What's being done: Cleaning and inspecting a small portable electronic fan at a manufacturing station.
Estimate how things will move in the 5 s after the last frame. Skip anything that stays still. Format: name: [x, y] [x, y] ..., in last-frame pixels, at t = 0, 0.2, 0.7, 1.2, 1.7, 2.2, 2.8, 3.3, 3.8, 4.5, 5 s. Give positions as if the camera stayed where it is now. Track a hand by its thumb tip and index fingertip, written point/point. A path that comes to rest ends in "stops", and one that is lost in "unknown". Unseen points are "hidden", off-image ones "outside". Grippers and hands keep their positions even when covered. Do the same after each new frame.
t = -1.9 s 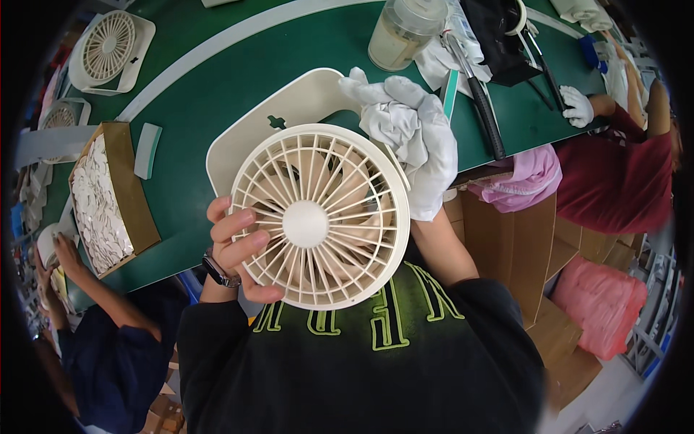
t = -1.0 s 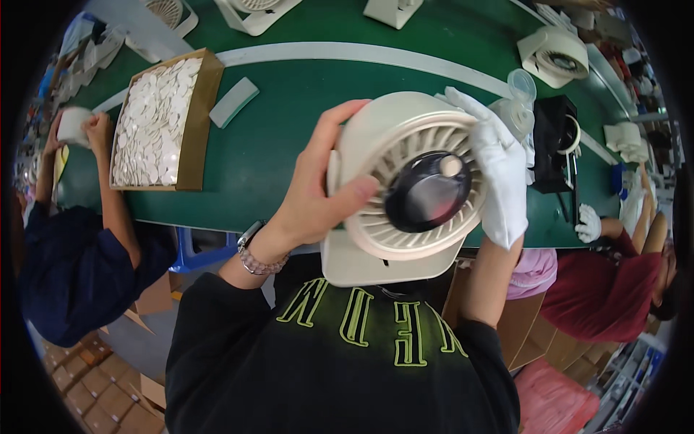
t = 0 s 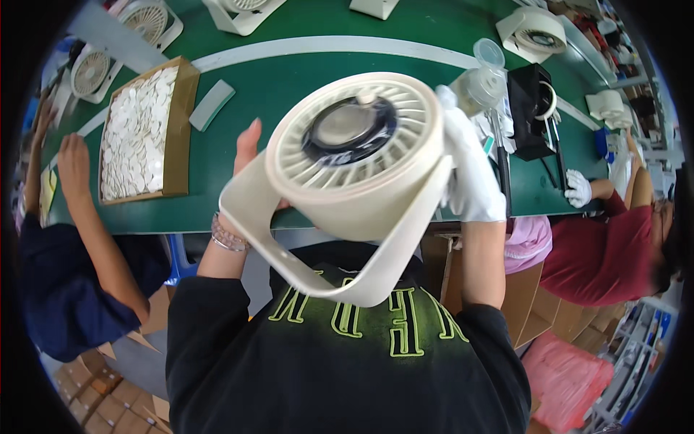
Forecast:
cream portable desk fan: [347, 179] [343, 177] [385, 193] [395, 121] [324, 125] [348, 126] [353, 111] [291, 119] [396, 148] [398, 175] [242, 57]
white wiping cloth: hidden hidden hidden hidden hidden [487, 138] hidden hidden hidden hidden [424, 89]
left hand: [254, 122]/[312, 121] [262, 145]/[312, 133] [302, 209]/[337, 145] [350, 193]/[321, 102] [262, 114]/[323, 100] [296, 93]/[355, 95] [347, 169]/[285, 67] [366, 136]/[312, 47] [366, 162]/[336, 65] [305, 150]/[267, 81] [223, 100]/[197, 34]
right hand: [441, 99]/[409, 107] [425, 87]/[393, 77] [491, 110]/[456, 80] [490, 155]/[468, 121] [419, 217]/[423, 87] [441, 120]/[442, 78] [442, 73]/[428, 25] [423, 111]/[465, 6] [492, 105]/[467, 98] [444, 139]/[405, 135] [391, 37]/[387, 51]

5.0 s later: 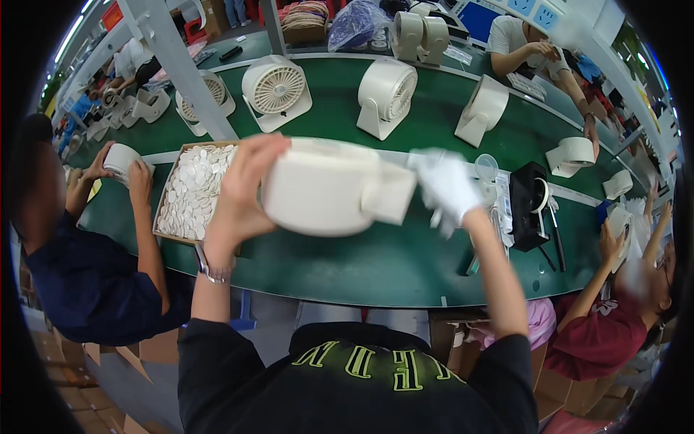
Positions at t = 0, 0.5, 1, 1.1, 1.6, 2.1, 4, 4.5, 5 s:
cream portable desk fan: [334, 187] [341, 96] [380, 98] [377, 98] [391, 98] stops
cream portable desk fan: [386, 98] [398, 105] [460, 92] [465, 88] [408, 194] [406, 218] [390, 227] [400, 220] [415, 222]
white wiping cloth: [436, 201] hidden hidden hidden hidden [467, 214] [423, 397] [445, 253] [339, 207]
left hand: [297, 194]/[293, 148] [320, 112]/[322, 65] [366, 95]/[373, 58] [363, 97]/[372, 60] [375, 137]/[386, 89] [385, 239]/[391, 179] [374, 256]/[380, 198] [371, 243]/[376, 184] [363, 197]/[387, 185]
right hand: [413, 159]/[410, 169] [380, 71]/[401, 70] [456, 66]/[471, 63] [459, 67]/[476, 63] [421, 182]/[412, 133] [436, 197]/[440, 167] [419, 416]/[399, 376] [471, 219]/[457, 207] [328, 237]/[343, 196]

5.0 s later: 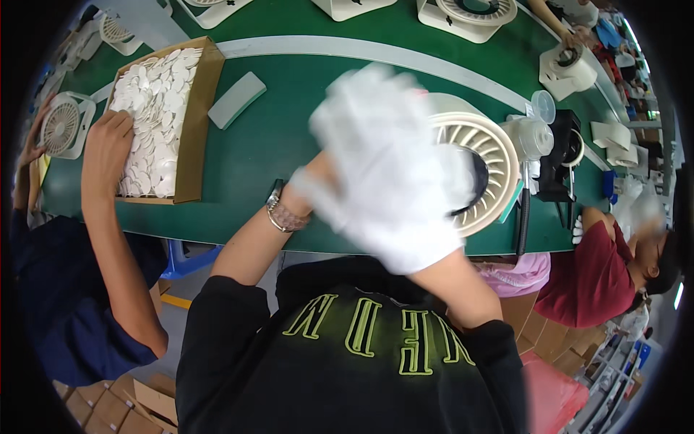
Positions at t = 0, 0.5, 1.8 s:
cream portable desk fan: [472, 165] [447, 174] [431, 177]
white wiping cloth: [352, 125] [460, 259] [519, 243]
left hand: [395, 114]/[423, 97] [417, 128]/[437, 95] [370, 115]/[372, 58]
right hand: [334, 174]/[360, 109] [444, 279]/[427, 253] [540, 232]/[536, 209]

